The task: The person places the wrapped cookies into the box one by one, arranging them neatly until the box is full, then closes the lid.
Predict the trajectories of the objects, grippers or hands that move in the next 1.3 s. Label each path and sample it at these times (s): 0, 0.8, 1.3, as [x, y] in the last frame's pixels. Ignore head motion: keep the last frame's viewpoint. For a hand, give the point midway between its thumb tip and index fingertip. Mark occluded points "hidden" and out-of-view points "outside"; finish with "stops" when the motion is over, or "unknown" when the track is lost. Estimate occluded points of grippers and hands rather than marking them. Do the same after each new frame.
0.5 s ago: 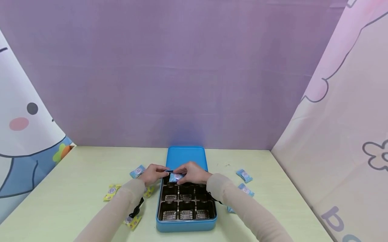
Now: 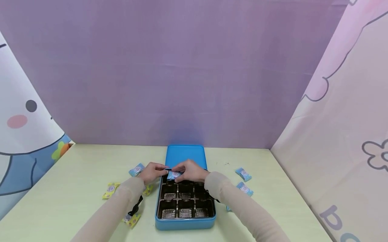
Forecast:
right hand: [170, 176] [171, 175] [176, 171]

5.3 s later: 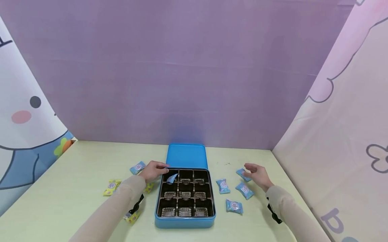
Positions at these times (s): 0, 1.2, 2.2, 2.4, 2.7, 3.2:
blue wrapped cookie: [244, 175] [244, 174] [238, 167] [235, 165] [229, 164] [224, 162]
right hand: [243, 169] [242, 174] [237, 167] [233, 166] [228, 165] [223, 164]

